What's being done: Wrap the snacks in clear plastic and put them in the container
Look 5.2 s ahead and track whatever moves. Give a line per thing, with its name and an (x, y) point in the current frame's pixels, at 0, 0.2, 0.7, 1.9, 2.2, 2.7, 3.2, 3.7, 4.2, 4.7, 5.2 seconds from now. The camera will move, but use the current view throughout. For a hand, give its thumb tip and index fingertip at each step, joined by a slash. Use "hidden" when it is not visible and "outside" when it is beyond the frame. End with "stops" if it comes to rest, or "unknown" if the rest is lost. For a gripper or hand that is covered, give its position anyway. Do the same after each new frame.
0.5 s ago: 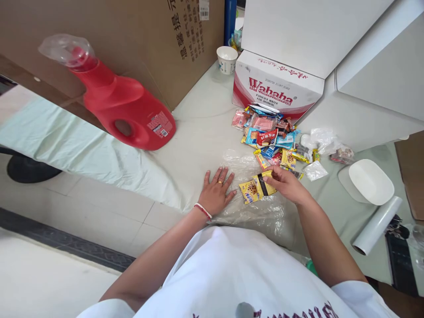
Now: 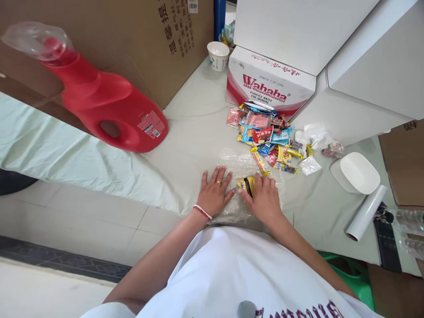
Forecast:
yellow and black snack packets: (247, 185) (246, 189) (256, 184) (249, 185) (249, 185) (243, 183) (249, 183) (248, 182) (244, 181) (243, 182) (248, 184)
clear plastic sheet: (250, 190) (250, 190) (250, 190) (249, 178) (246, 178) (245, 175) (254, 175) (252, 176) (249, 180) (245, 181) (254, 183)
left hand: (234, 190)/(232, 173) (234, 190)/(232, 173) (233, 190)/(233, 173) (220, 191)/(222, 194) (223, 171)/(222, 174) (214, 176)/(218, 169) (243, 189)/(251, 182) (245, 188)/(250, 182) (237, 192)/(245, 191) (223, 171)/(225, 169) (243, 172)/(240, 172)
right hand: (241, 188)/(255, 174) (246, 198)/(251, 178) (260, 191)/(258, 175) (276, 192)/(274, 197) (276, 178)/(272, 176) (248, 186)/(242, 184) (250, 151)/(248, 149) (250, 161)/(250, 161) (248, 193)/(236, 187) (248, 194)/(235, 188) (248, 195)/(238, 191)

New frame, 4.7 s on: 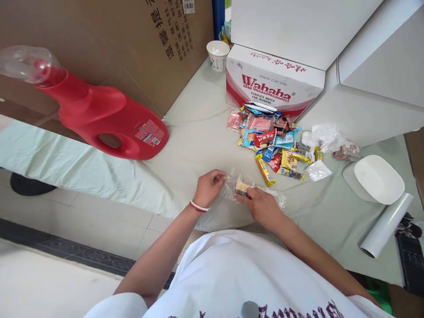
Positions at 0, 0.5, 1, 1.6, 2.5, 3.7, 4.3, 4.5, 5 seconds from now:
yellow and black snack packets: (243, 190) (247, 193) (243, 191) (251, 192) (250, 190) (367, 168) (371, 169) stops
clear plastic sheet: (245, 189) (254, 192) (242, 189) (257, 192) (250, 191) (367, 168) (371, 169) stops
clear plastic sheet: (318, 170) (318, 170) (318, 170) (318, 170) (318, 170) (318, 170) (330, 174) (293, 187) (266, 195)
left hand: (222, 178)/(225, 176) (243, 180)/(240, 179) (220, 171)/(213, 163) (243, 197)/(255, 199) (253, 195)/(247, 186) (211, 208)/(210, 200) (217, 208)/(217, 206) (256, 203)/(254, 206) (260, 198)/(260, 199)
right hand: (249, 202)/(235, 196) (249, 204)/(239, 198) (249, 204)/(236, 197) (252, 214)/(238, 206) (261, 196)/(254, 193) (384, 160)/(382, 161) (326, 174)/(326, 174) (298, 190)/(297, 190) (271, 199)/(266, 200)

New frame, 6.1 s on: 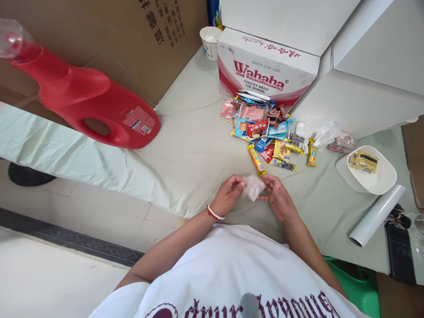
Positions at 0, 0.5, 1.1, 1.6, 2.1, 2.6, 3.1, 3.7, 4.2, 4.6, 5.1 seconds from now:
clear plastic sheet: (254, 187) (250, 188) (248, 184) (254, 178) (254, 181) (251, 185) (249, 185) (256, 193) (265, 197) (240, 193) (242, 195)
left hand: (247, 182)/(243, 188) (235, 174)/(233, 181) (216, 167)/(213, 172) (215, 164)/(213, 170) (223, 169)/(220, 174) (218, 163)/(215, 169) (217, 167)/(213, 172) (233, 181)/(229, 162) (252, 182)/(248, 186) (212, 171)/(211, 179) (227, 174)/(229, 172)
right hand: (270, 184)/(263, 178) (268, 183)/(262, 180) (289, 191)/(287, 189) (299, 195)/(291, 193) (243, 185)/(241, 175) (248, 214)/(238, 215) (234, 183)/(227, 183) (264, 215)/(256, 213) (285, 206)/(281, 196) (267, 175)/(265, 178) (263, 180)/(261, 180)

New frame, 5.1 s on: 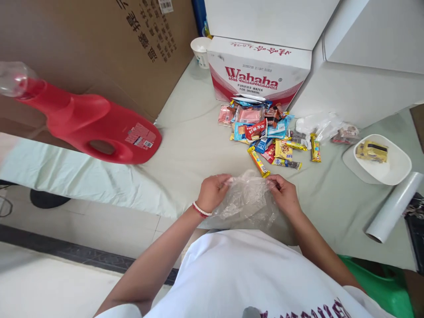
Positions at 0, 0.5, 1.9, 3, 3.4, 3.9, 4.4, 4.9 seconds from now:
yellow and brown snack packets: (284, 150) (284, 150) (284, 150) (280, 150) (311, 154) (299, 136) (294, 137) (248, 131)
left hand: (230, 179)/(232, 177) (223, 178)/(225, 171) (230, 220)/(227, 184) (229, 191)/(230, 173) stops
right hand: (268, 182)/(266, 181) (278, 180)/(276, 195) (274, 166)/(271, 166) (278, 159)/(279, 145) (305, 158)/(311, 155) (299, 142)/(299, 135) (295, 147)/(292, 132) (255, 136)/(245, 125)

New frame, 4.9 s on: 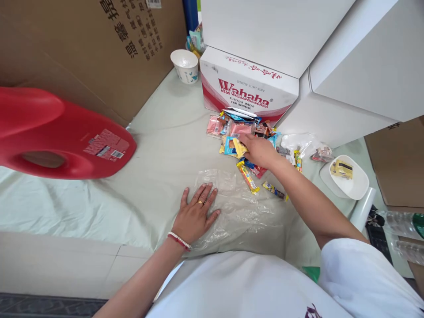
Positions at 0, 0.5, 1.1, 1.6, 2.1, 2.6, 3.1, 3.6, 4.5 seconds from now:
clear plastic sheet: (242, 210) (242, 210) (242, 210) (242, 210) (242, 210) (242, 210) (229, 217) (231, 197) (232, 195)
yellow and brown snack packets: (239, 148) (266, 121) (287, 151) (238, 206) (233, 211) (233, 213) (233, 213) (233, 213) (227, 207)
right hand: (246, 152)/(236, 140) (262, 131)/(266, 119) (279, 167)/(280, 150) (242, 214)/(238, 195) (235, 218)/(231, 202) (255, 239)/(251, 221) (257, 237)/(251, 236) (254, 199)/(253, 200) (234, 223)/(229, 200)

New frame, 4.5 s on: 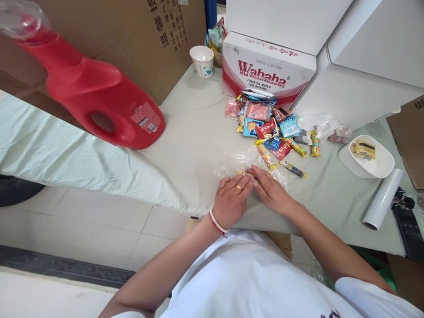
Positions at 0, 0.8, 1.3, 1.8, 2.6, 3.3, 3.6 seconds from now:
clear plastic sheet: (248, 170) (249, 171) (248, 176) (251, 180) (260, 177) (253, 175) (253, 176)
yellow and brown snack packets: (245, 175) (251, 179) (248, 177) (247, 178) (257, 176) (251, 174) (252, 175)
left hand: (243, 193)/(254, 184) (244, 188)/(253, 179) (244, 190)/(249, 186) (210, 163)/(211, 158) (251, 180)/(257, 176) (248, 182)/(257, 174) (255, 180)/(254, 170)
right hand: (253, 187)/(248, 167) (248, 153)/(249, 154) (255, 187)/(247, 187) (247, 191)/(238, 187) (270, 179)/(263, 172) (254, 167)/(252, 169) (265, 170)/(258, 171)

